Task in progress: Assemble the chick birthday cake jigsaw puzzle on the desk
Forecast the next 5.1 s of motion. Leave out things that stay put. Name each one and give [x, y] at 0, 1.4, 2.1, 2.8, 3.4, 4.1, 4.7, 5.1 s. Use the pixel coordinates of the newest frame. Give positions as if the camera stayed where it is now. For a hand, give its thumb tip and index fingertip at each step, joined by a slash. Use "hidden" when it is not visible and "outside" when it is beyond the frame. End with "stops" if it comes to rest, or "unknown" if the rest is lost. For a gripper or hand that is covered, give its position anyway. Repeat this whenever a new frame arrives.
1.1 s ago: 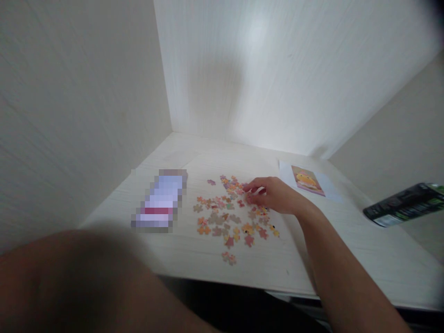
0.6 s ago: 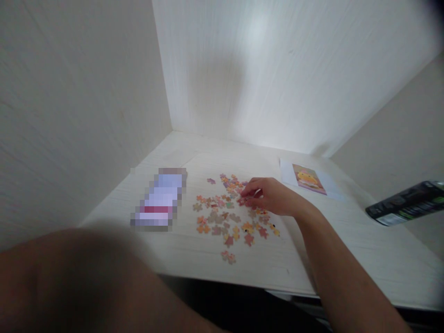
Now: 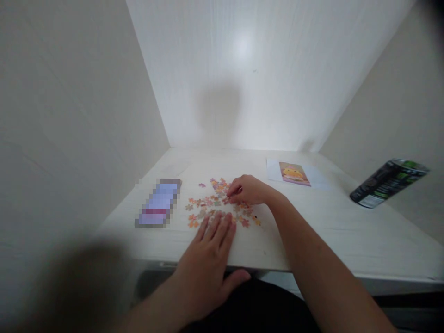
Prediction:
pink jigsaw piece: [227, 199] [230, 200] [229, 205] [228, 210] [229, 216] stops
bunch of orange and red jigsaw pieces: [239, 218] [259, 221] [264, 222] stops
left hand: [251, 281]/[240, 227] [287, 273]/[263, 220] [256, 285]/[248, 238] [225, 239]/[227, 218] [224, 241]/[229, 227] [223, 225]/[225, 223] [222, 217]/[222, 217] [224, 219]/[226, 219]
right hand: [232, 201]/[228, 200] [234, 203]/[230, 201] [235, 209]/[230, 205] [236, 225]/[225, 213] [235, 218]/[232, 217] stops

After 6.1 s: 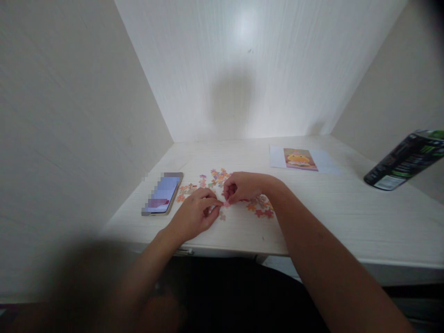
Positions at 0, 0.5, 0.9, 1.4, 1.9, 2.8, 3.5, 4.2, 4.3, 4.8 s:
pink and orange jigsaw piece: hidden hidden hidden hidden hidden [226, 179] [219, 192] [232, 199] [232, 200] [231, 203]
left hand: [218, 209]/[224, 209] [219, 211]/[225, 208] [216, 210]/[225, 206] [210, 215]/[215, 209] [208, 208]/[212, 197] [225, 223]/[229, 218] [221, 196]/[213, 188] [226, 224]/[229, 208] stops
right hand: [233, 204]/[228, 202] [234, 202]/[227, 203] [233, 202]/[227, 202] [231, 202]/[225, 199] [230, 197]/[225, 199] [228, 182]/[225, 181] [227, 198]/[223, 195] [238, 198]/[235, 201] [238, 199]/[237, 202] [233, 203]/[236, 202]

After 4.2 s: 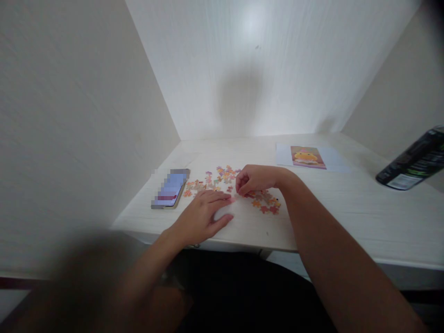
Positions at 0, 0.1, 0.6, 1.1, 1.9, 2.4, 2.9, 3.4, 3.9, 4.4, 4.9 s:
dark red jigsaw piece: [230, 189] [230, 189] [230, 189] [230, 190] [231, 185] [234, 196] [233, 197] [232, 196] [234, 197] [233, 197] [230, 195]
left hand: [232, 218]/[235, 203] [231, 218]/[234, 204] [231, 217]/[235, 203] [212, 210]/[217, 194] [226, 195]/[227, 187] [231, 191]/[229, 186] [230, 194]/[233, 191] [230, 195]/[235, 195] [225, 197]/[235, 197] [229, 201]/[234, 200] [163, 198]/[170, 193]
right hand: [244, 193]/[241, 196] [244, 194]/[243, 198] [239, 198]/[241, 198] [235, 190]/[238, 190] [235, 185]/[239, 186] [237, 200]/[240, 195] [235, 201]/[238, 194] [236, 199]/[239, 196] [238, 198]/[239, 196] [237, 199]/[238, 195] [240, 161]/[242, 165]

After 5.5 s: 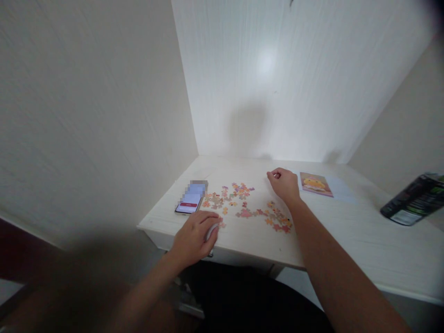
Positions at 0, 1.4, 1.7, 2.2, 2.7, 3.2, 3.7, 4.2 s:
left hand: [216, 231]/[222, 222] [218, 238]/[216, 226] [219, 238]/[216, 225] [223, 237]/[218, 212] [223, 238]/[220, 212] [222, 248]/[226, 221] [201, 285]/[208, 258] unknown
right hand: [269, 173]/[270, 177] [294, 271]/[317, 237] [294, 267]/[318, 235] [290, 261]/[314, 230] [282, 244]/[304, 222] [279, 234]/[296, 213] [263, 214]/[262, 210] [215, 201]/[213, 198]

